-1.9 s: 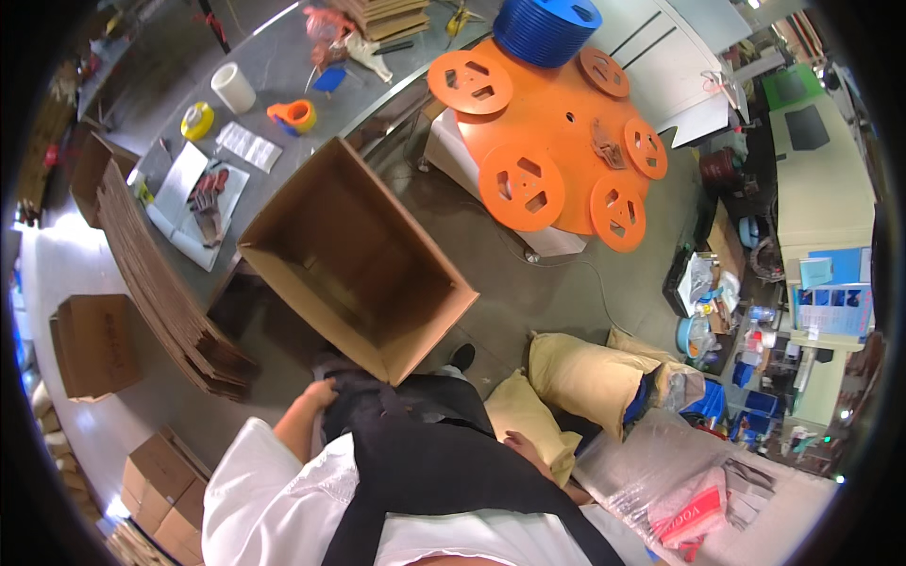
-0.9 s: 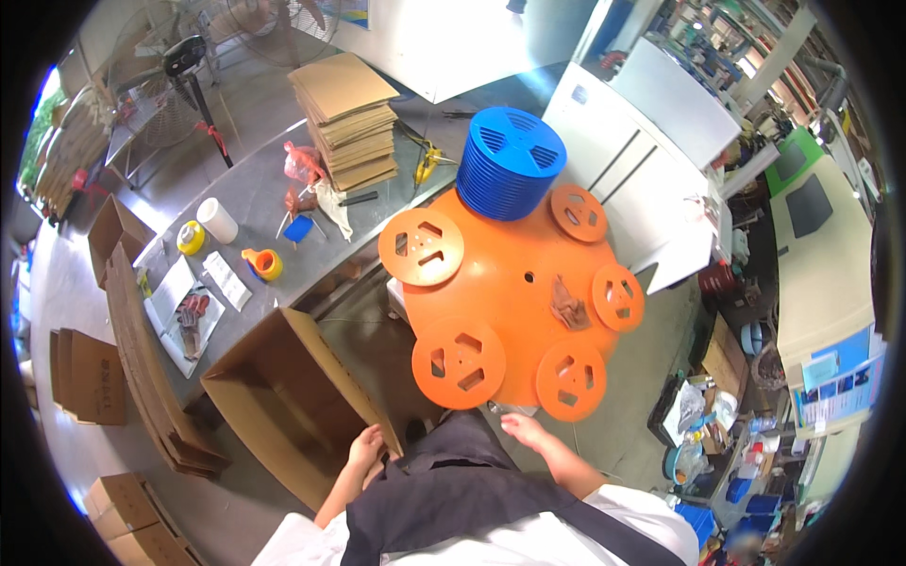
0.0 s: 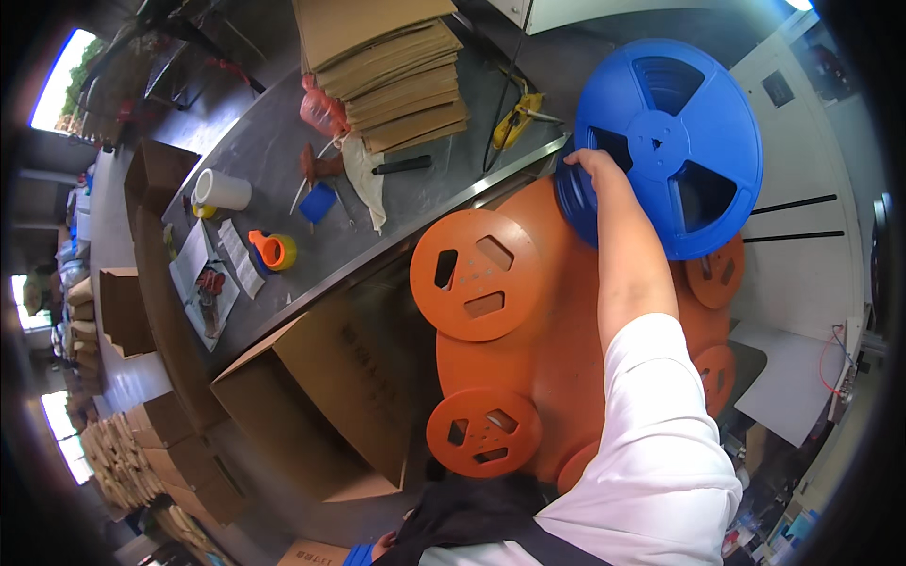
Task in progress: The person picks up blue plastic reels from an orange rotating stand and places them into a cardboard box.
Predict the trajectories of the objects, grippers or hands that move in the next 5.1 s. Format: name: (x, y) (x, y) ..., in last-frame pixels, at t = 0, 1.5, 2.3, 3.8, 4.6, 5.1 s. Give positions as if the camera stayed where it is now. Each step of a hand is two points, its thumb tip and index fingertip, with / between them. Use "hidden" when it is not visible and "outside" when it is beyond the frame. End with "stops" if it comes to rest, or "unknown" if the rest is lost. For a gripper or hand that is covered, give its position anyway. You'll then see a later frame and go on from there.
stack of blue plastic reels: (658, 153) (271, 562) outside outside outside outside
blue plastic reel: (662, 146) outside outside outside (198, 558) (201, 544)
left hand: (398, 537)/(395, 529) (300, 494)/(295, 481) outside/(267, 547) (324, 542)/(297, 534) (262, 541)/(255, 532) (264, 536)/(257, 524)
right hand: (565, 159)/(583, 159) outside outside outside outside outside

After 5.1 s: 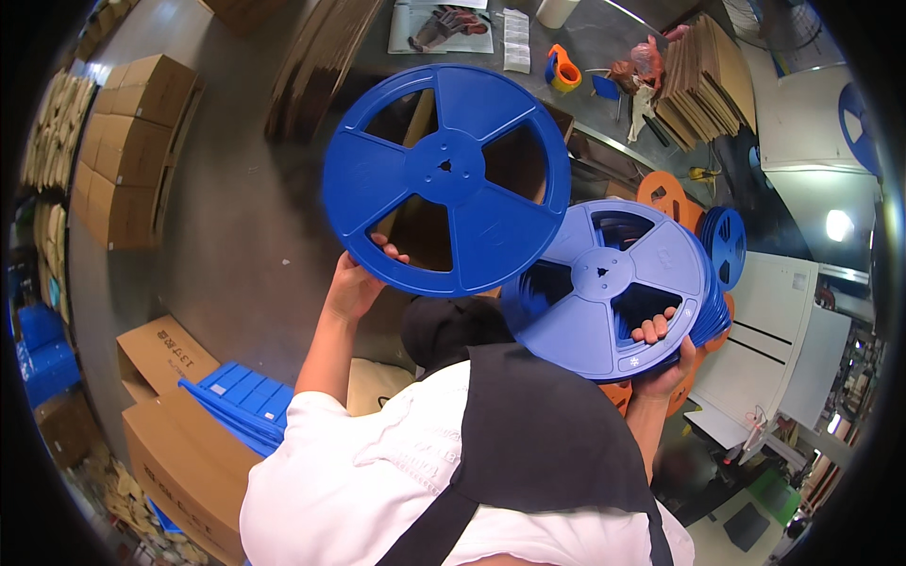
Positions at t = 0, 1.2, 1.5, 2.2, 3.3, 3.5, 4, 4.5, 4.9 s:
stack of blue plastic reels: (616, 287) (618, 292) (611, 285) (615, 278) (614, 277) (613, 275) (614, 283) (608, 291) (620, 310)
blue plastic reel: (603, 277) (607, 284) (607, 281) (608, 275) (603, 272) (602, 272) (603, 279) (605, 275) (515, 198)
left hand: (379, 262)/(381, 239) (484, 246)/(474, 213) (491, 276)/(519, 259) (574, 296)/(599, 284) (518, 286)/(556, 265) (567, 301)/(594, 279) (535, 311)/(554, 290) (506, 306)/(525, 299) (429, 255)/(438, 245)
right hand: (688, 339)/(671, 309) (682, 356)/(668, 322) (695, 351)/(676, 331) (703, 354)/(674, 329) (702, 352)/(670, 329) (703, 356)/(668, 331) (697, 366)/(664, 339) (709, 322)/(685, 301) (684, 329)/(666, 310)

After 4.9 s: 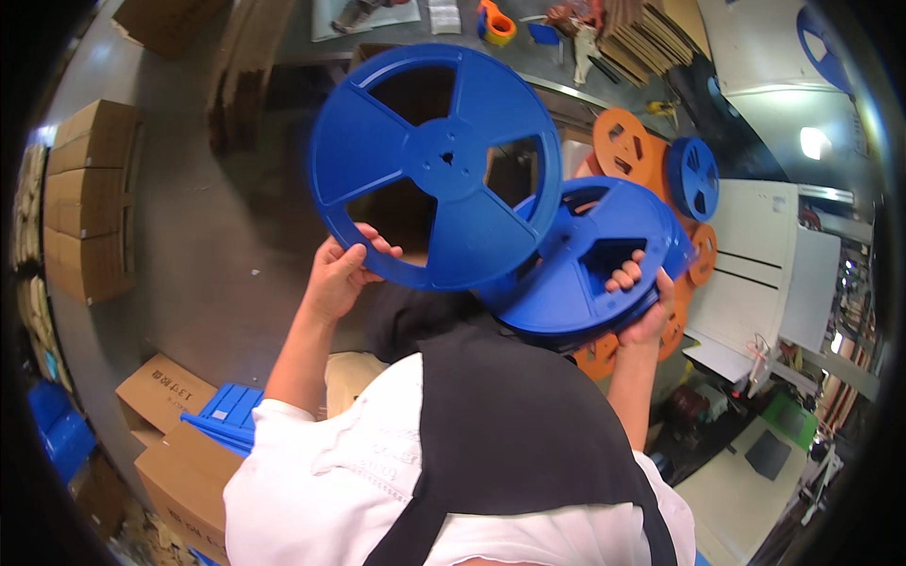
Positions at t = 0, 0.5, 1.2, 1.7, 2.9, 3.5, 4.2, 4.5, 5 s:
stack of blue plastic reels: (587, 262) (593, 258) (592, 262) (592, 244) (598, 257) (590, 250) (577, 234) (570, 219) (569, 217)
blue plastic reel: (443, 161) (426, 181) (389, 175) (443, 184) hidden hidden hidden hidden hidden
blue plastic reel: (573, 248) (577, 238) (582, 249) (584, 239) (502, 162) (467, 166) (442, 190) hidden hidden
blue plastic reel: hidden hidden hidden hidden (581, 250) (578, 241) (565, 228) (572, 221) (568, 228)
left hand: (361, 244)/(371, 230) (347, 260)/(356, 248) (373, 219)/(376, 211) (426, 218)/(424, 184) (422, 237)/(433, 223) (390, 234)/(399, 221) (416, 214)/(410, 187) (456, 225)/(477, 200) (472, 229)/(485, 226)
right hand: (664, 272)/(640, 255) (651, 293)/(633, 271) (665, 294)/(644, 279) (677, 306)/(649, 291) (652, 262)/(634, 254) (649, 269)/(631, 259) (649, 276)/(626, 267) (659, 283)/(638, 276) (655, 289)/(633, 282)

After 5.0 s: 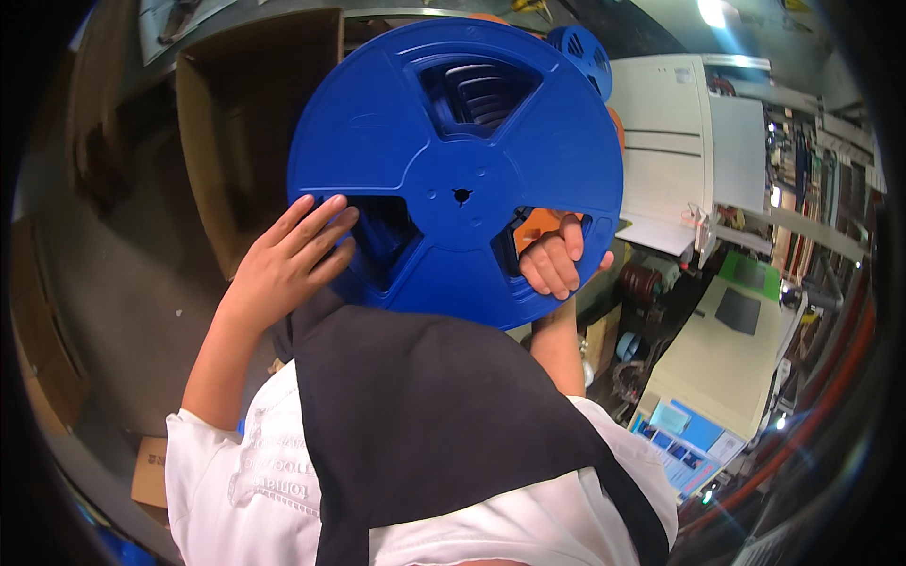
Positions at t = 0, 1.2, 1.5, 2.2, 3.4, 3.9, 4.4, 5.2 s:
stack of blue plastic reels: (460, 184) (515, 266) (507, 275) (477, 263) (478, 232) (480, 214) (476, 215) (490, 258)
blue plastic reel: (460, 190) (435, 177) (415, 168) (320, 134) (304, 151) hidden hidden hidden
blue plastic reel: hidden (503, 253) (496, 258) (469, 246) (478, 222) (482, 203) (472, 203) (379, 137)
left hand: (326, 255)/(341, 245) (351, 257)/(351, 241) (321, 237)/(325, 226) (251, 206)/(258, 189) (278, 183)/(267, 155) (337, 214)/(389, 217) (341, 227)/(380, 222) (280, 215)/(287, 196)
right hand: (616, 256)/(583, 255) (556, 275)/(537, 268) (545, 292)/(528, 279) (539, 302)/(518, 289) (586, 314)/(549, 302) (596, 308)/(560, 301) (594, 303)/(554, 294) (545, 284)/(530, 273)

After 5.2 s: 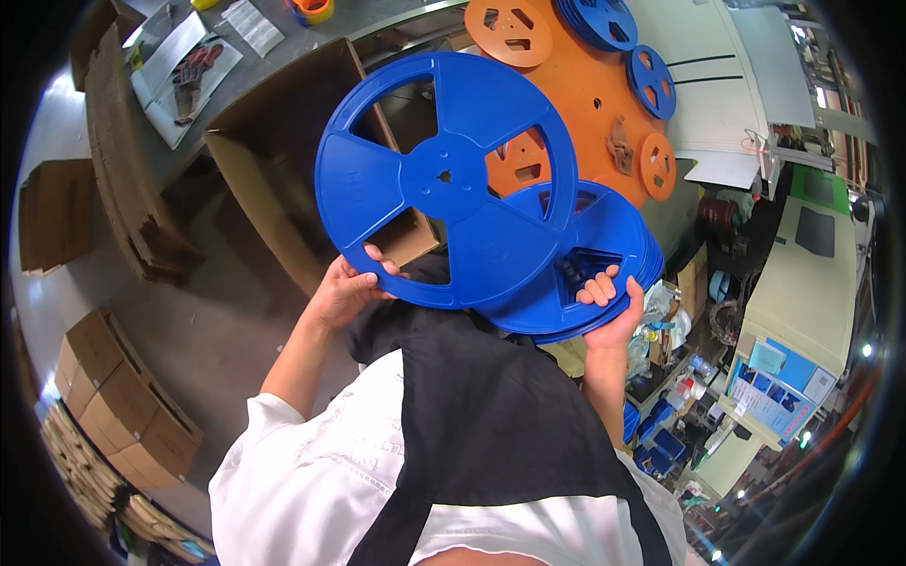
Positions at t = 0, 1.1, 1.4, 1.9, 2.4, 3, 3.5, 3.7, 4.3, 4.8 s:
stack of blue plastic reels: (578, 263) (574, 254) (586, 254) (590, 261) (561, 260) (542, 246) (542, 233) (553, 227) (555, 237) (556, 226)
blue plastic reel: (446, 178) (426, 209) (426, 213) (436, 209) (412, 182) (303, 213) hidden hidden hidden hidden
blue plastic reel: (561, 252) (557, 244) (579, 240) (588, 244) (541, 253) (527, 234) (537, 232) (550, 230) (554, 234) (550, 209)
left hand: (377, 275)/(378, 255) (363, 309)/(361, 292) (364, 311)/(361, 293) (376, 308)/(374, 287) (375, 287)/(371, 267) (314, 266)/(309, 251) (356, 210)/(332, 180) (447, 209)/(431, 137) (436, 189)/(432, 146) (439, 257)/(462, 237)
right hand: (632, 277)/(616, 270) (617, 270)/(599, 257) (616, 274)/(599, 260) (616, 278)/(599, 266) (618, 278)/(602, 265) (624, 280)/(603, 277) (667, 302)/(631, 306) (678, 315)/(642, 318) (678, 318)/(642, 320) (684, 241)/(649, 230)

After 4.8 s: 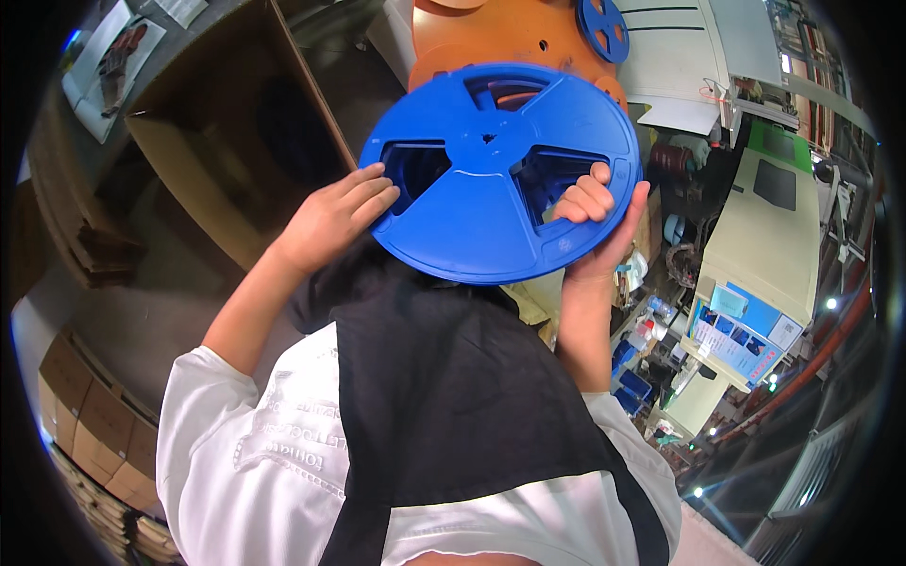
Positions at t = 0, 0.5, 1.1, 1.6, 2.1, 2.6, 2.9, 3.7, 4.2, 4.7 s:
stack of blue plastic reels: (500, 170) (540, 208) (525, 193) (500, 181) (491, 180) (474, 180) (420, 177) (484, 163) (555, 162) (547, 195)
blue plastic reel: (491, 150) (387, 102) (357, 124) (289, 144) (234, 186) (279, 153) hidden hidden hidden hidden
blue plastic reel: hidden (524, 196) (505, 179) (478, 169) (473, 169) (458, 174) (407, 174) (481, 159) (497, 149) (333, 150)
left hand: (373, 213)/(396, 189) (308, 217)/(315, 200) (305, 233)/(311, 215) (268, 251)/(271, 231) (262, 219)/(257, 213) (297, 219)/(275, 202) (326, 267)/(303, 229) (341, 273)/(353, 259) (346, 245)/(363, 232) (306, 300)/(294, 286)
right hand: (646, 182)/(606, 171) (598, 199)/(573, 188) (592, 197)/(565, 196) (586, 182)/(558, 187) (580, 183)/(554, 186) (556, 166)/(538, 176) (544, 149)/(526, 161) (659, 233)/(633, 221) (686, 212)/(649, 191) (610, 165)/(586, 176)

